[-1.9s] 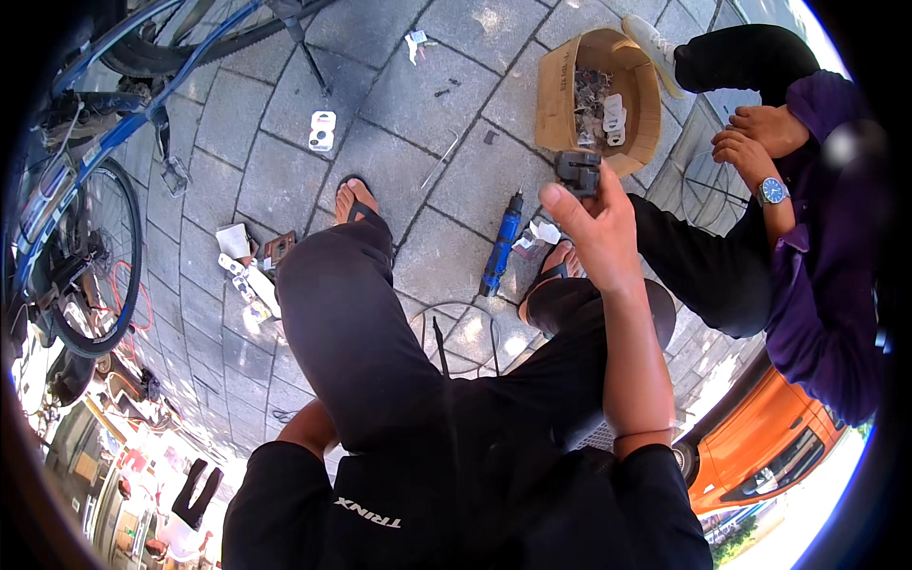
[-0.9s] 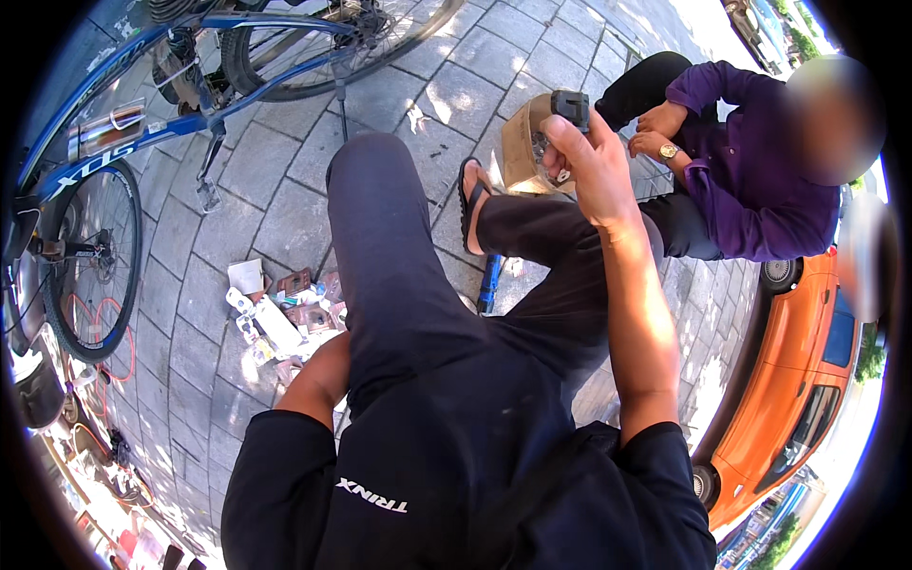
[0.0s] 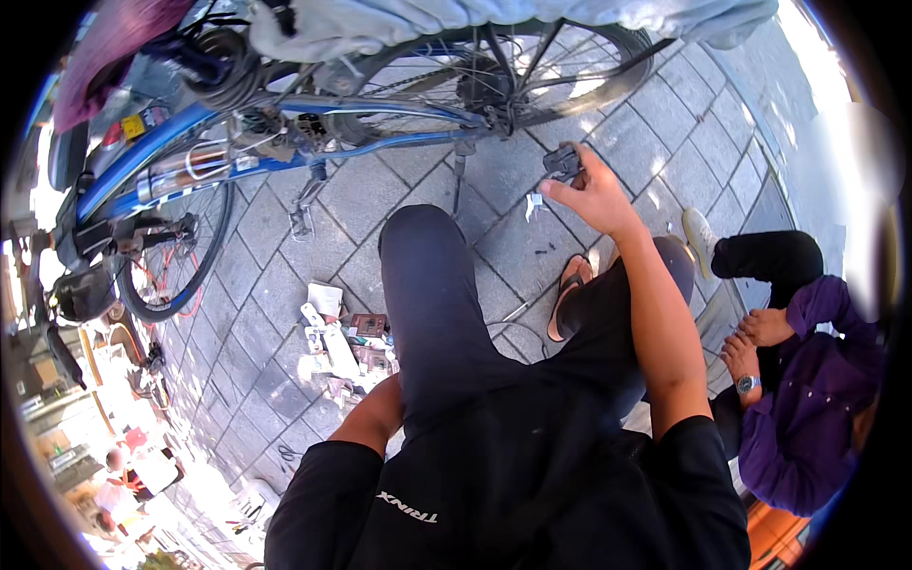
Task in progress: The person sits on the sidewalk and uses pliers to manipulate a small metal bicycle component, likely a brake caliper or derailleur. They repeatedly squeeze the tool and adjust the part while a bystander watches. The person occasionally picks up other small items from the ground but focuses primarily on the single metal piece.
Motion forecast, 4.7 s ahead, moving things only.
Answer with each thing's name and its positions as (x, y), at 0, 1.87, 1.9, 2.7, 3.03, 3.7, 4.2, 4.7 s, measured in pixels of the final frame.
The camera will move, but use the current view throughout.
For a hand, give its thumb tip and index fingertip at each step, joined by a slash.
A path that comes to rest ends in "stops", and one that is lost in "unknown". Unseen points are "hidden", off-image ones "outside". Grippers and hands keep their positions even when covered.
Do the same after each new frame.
small dark metal brake caliper: (563, 162) (530, 440) (531, 442) (491, 444) (458, 425) (495, 425) (497, 433) (508, 351)
left hand: (441, 366)/(439, 366) outside outside outside outside outside outside (423, 543)/(453, 531)
right hand: (552, 190)/(571, 155) (458, 426)/(458, 380) (457, 426)/(458, 381) (454, 438)/(453, 401) (456, 452)/(452, 419) (483, 462)/(488, 405) (488, 456)/(500, 426) (502, 388)/(496, 338)

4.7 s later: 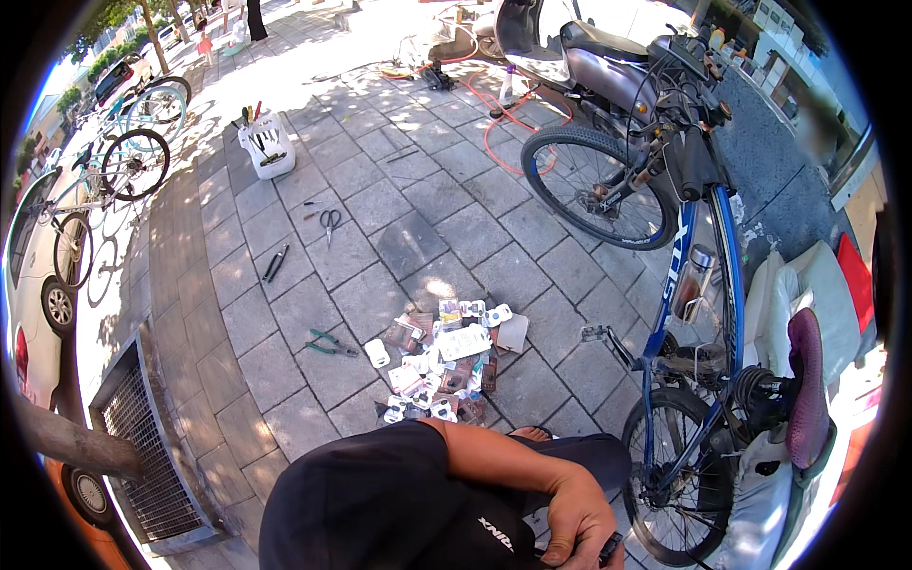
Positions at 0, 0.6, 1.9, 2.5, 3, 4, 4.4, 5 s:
small dark metal brake caliper: (610, 547) hidden (620, 555) (628, 535) (639, 532) (645, 531) (646, 525) (642, 524)
left hand: (539, 563)/outside (572, 558)/(565, 563) (611, 525)/(622, 514) (620, 541)/(635, 527) (638, 533)/(647, 520) (637, 531)/(659, 520) (657, 511)/(648, 521) (656, 514)/(644, 523)
right hand: (588, 551)/(602, 536) (606, 513)/(618, 501) (619, 565)/(618, 547) (613, 556)/(615, 542) (630, 540)/(639, 534) (654, 544)/(630, 532) (631, 539)/(646, 531) (634, 537)/(639, 528)

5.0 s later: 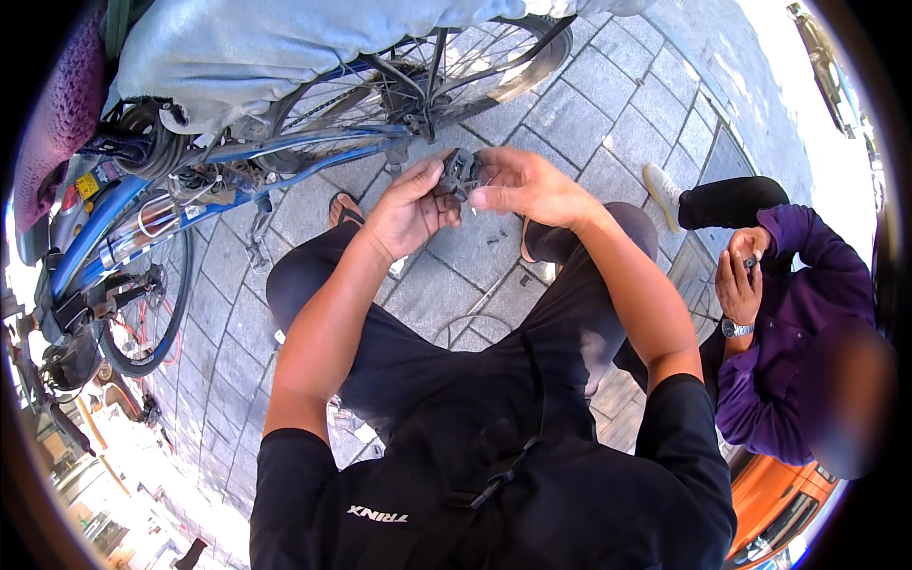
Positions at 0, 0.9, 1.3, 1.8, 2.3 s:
small dark metal brake caliper: (459, 174) (472, 149) (474, 175) (466, 184) (467, 184)
left hand: (436, 160)/(462, 162) (470, 174)/(450, 124) (492, 199)/(481, 158) (485, 213)/(480, 168) (484, 211)/(484, 173)
right hand: (478, 199)/(475, 162) (499, 135)/(479, 151) (517, 179)/(517, 157) (494, 187)/(500, 168) (483, 187)/(486, 172)

